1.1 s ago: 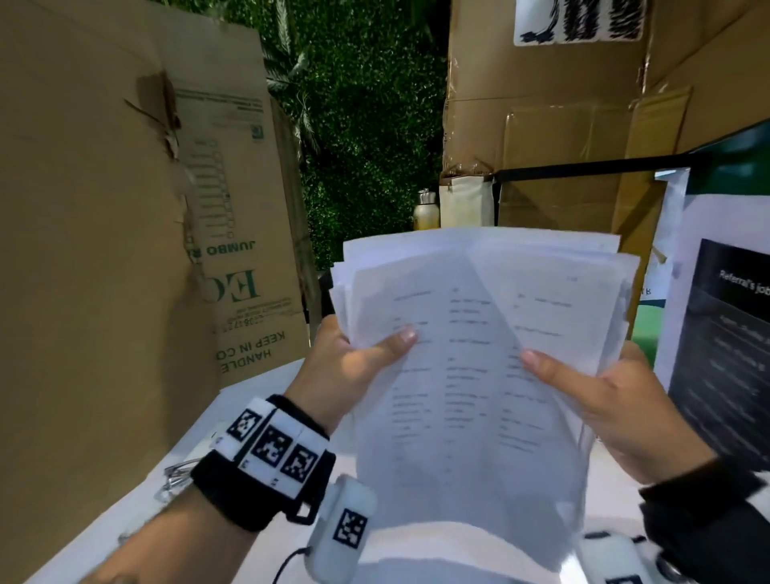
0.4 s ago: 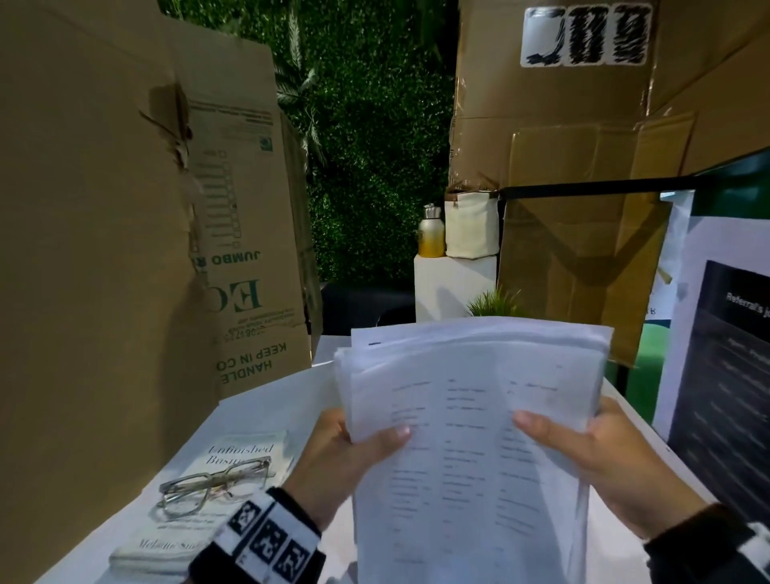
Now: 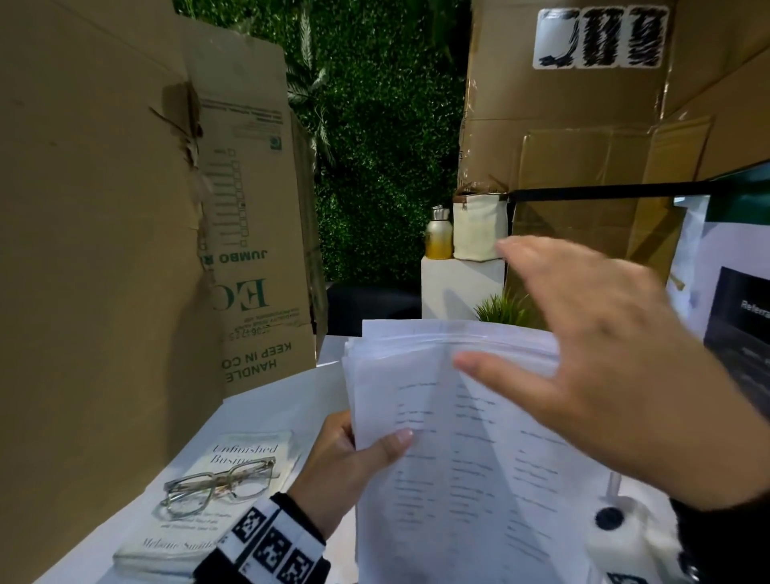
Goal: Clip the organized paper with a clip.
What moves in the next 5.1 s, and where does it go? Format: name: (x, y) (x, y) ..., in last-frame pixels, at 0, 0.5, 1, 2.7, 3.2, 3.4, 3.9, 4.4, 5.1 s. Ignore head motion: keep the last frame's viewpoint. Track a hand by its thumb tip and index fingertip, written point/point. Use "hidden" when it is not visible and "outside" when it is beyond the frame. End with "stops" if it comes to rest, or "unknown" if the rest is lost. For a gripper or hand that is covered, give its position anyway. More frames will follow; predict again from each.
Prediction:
stack of printed papers: (475, 470) (465, 489) (464, 485) hidden hidden hidden (481, 515) (493, 507) (484, 520)
black binder clip: hidden hidden hidden hidden hidden hidden (630, 453) (609, 454) (593, 470)
right hand: (462, 357)/(493, 250) (386, 432)/(389, 300) (418, 409)/(426, 386) unknown

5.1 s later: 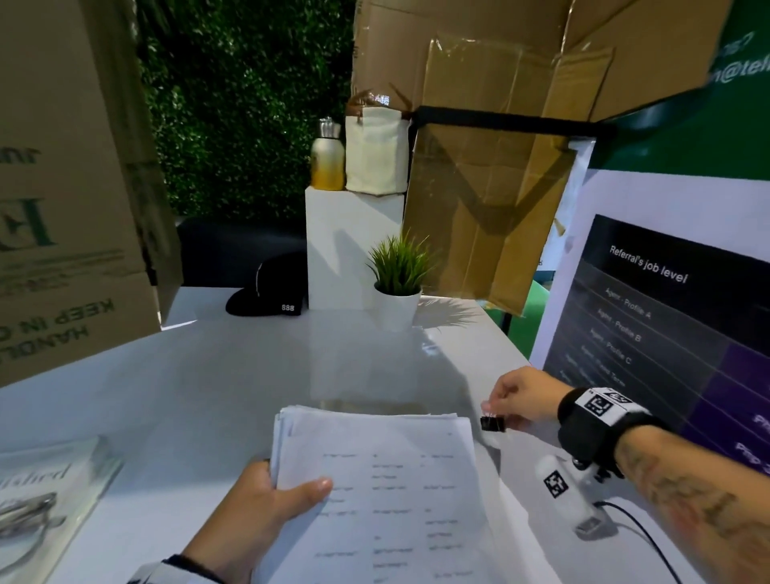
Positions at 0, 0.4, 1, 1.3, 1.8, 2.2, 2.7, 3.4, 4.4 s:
stack of printed papers: (385, 524) (381, 519) (390, 521) (392, 524) (400, 516) (393, 528) (402, 532) outside (366, 412)
black binder clip: (492, 424) (481, 400) (390, 409) (394, 408) (395, 408) (397, 418) (410, 427) (351, 486) (351, 486)
left hand: (346, 509)/(338, 474) (337, 495)/(337, 475) (342, 481)/(345, 467) (341, 486)/(350, 464) (351, 489)/(353, 474) (349, 500)/(353, 478) (346, 518)/(354, 491) (299, 508)/(304, 460) (314, 502)/(312, 498)
right hand: (489, 410)/(498, 414) (485, 393)/(489, 391) (422, 413)/(420, 421) (430, 405)/(421, 418) (393, 445)/(388, 391) (387, 442)/(407, 427) (388, 472)/(372, 410) unknown

